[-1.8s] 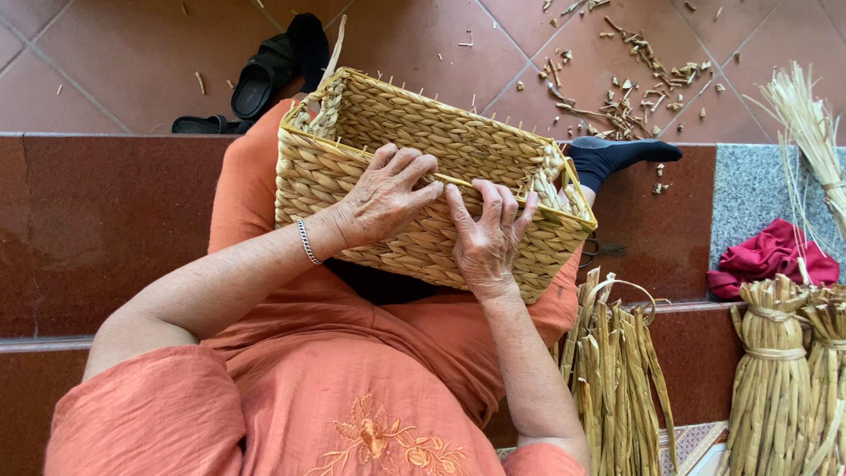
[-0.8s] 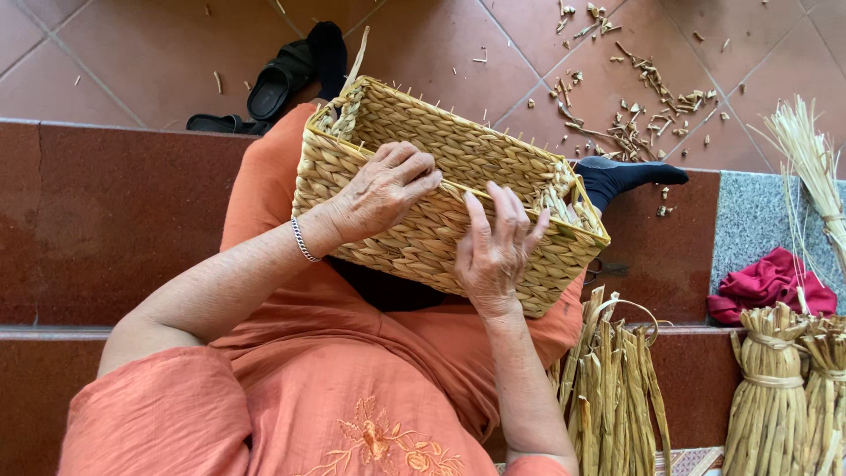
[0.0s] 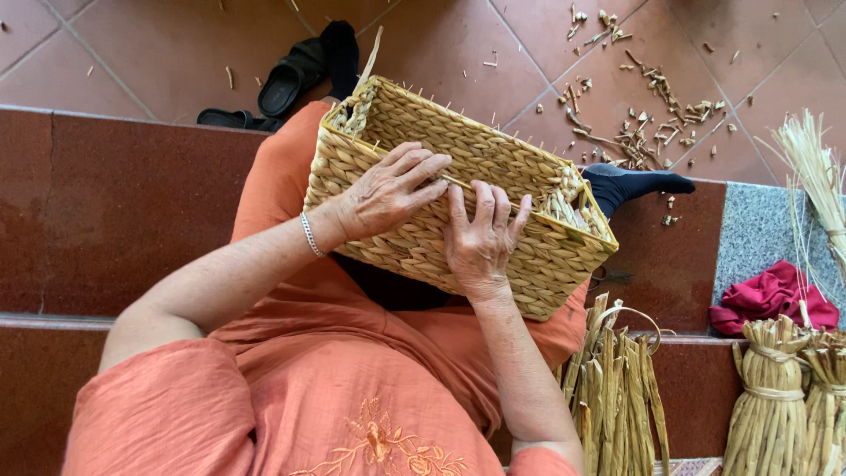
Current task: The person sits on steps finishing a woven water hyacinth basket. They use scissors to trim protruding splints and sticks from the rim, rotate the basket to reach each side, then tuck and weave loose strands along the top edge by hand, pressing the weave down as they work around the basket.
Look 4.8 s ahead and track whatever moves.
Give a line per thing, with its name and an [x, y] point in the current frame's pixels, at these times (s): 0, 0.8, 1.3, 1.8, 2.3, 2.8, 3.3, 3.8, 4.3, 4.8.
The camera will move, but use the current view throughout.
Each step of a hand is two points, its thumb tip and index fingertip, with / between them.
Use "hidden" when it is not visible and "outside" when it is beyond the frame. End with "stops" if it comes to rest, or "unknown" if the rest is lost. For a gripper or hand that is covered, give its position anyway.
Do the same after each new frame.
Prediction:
left hand: [421, 199]/[445, 178] [395, 166]/[396, 156] [376, 184]/[405, 171] [375, 188]/[405, 171] [380, 184]/[406, 168] [387, 177]/[407, 161] [376, 169]/[391, 150] [384, 153]/[384, 148] [362, 178]/[390, 151] [355, 157]/[365, 135]
right hand: [458, 217]/[457, 187] [440, 205]/[444, 177] [442, 199]/[434, 178] [445, 202]/[431, 178] [451, 202]/[431, 178] [448, 195]/[432, 172] [446, 195]/[430, 171] [447, 200]/[423, 169] [437, 193]/[423, 164] [443, 191]/[426, 164]

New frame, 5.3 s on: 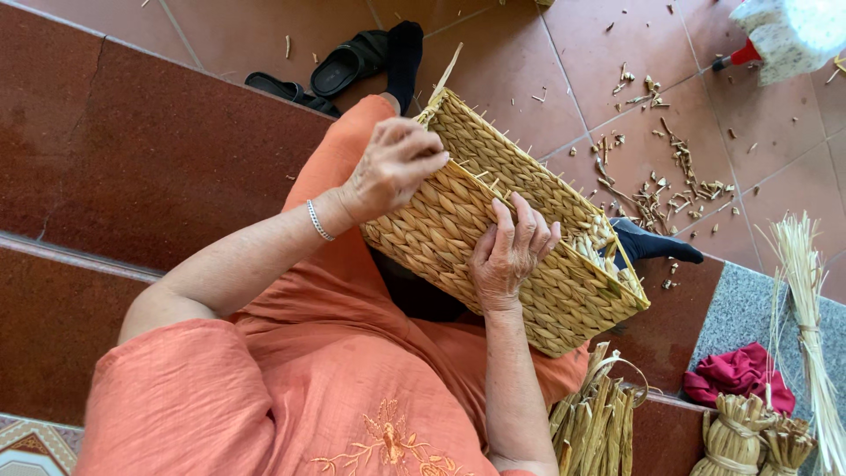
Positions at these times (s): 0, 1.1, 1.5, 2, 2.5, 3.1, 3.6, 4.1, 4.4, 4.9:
woven water hyacinth basket: [497, 223] [496, 223] [498, 225] [506, 229] [509, 230] [485, 246] [509, 295] [530, 322] stops
left hand: [430, 168]/[445, 157] [446, 167]/[445, 150] [439, 150]/[436, 155] [429, 156]/[424, 161] [369, 133]/[373, 122] [390, 202]/[388, 152] [415, 307]/[417, 249] [484, 354]/[506, 352] [518, 369]/[554, 376] [534, 388]/[589, 389]
right hand: [500, 225]/[499, 202] [497, 227]/[530, 194] [498, 207]/[508, 207] [491, 213]/[497, 220] [510, 201]/[514, 213] [664, 251]/[622, 272] [661, 360]/[658, 342] [581, 407]/[606, 407] [573, 407]/[595, 406] [566, 409]/[581, 402]

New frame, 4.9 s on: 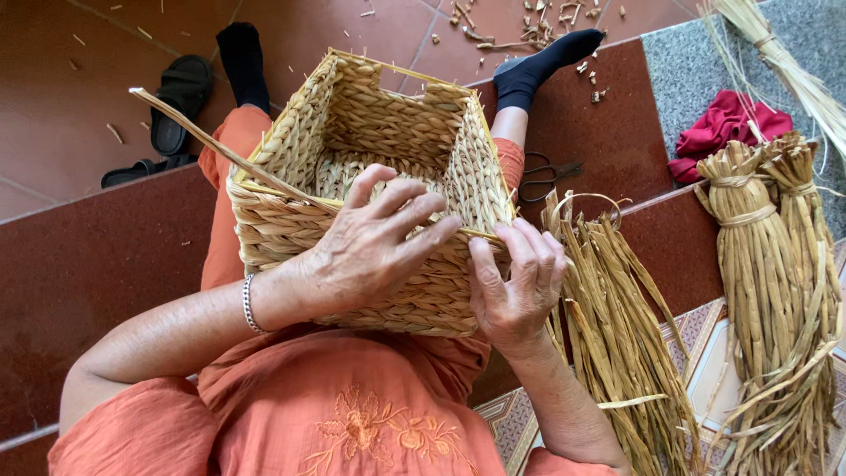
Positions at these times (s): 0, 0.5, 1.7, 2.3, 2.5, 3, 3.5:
left hand: [424, 255]/[458, 219] [375, 221]/[387, 190] [332, 261]/[347, 233] [366, 210]/[352, 199] stops
right hand: [475, 254]/[478, 238] [464, 247]/[476, 233] [485, 241]/[506, 214] [466, 251]/[493, 232] [464, 257]/[489, 239] [466, 256]/[481, 241] [486, 232]/[487, 213]

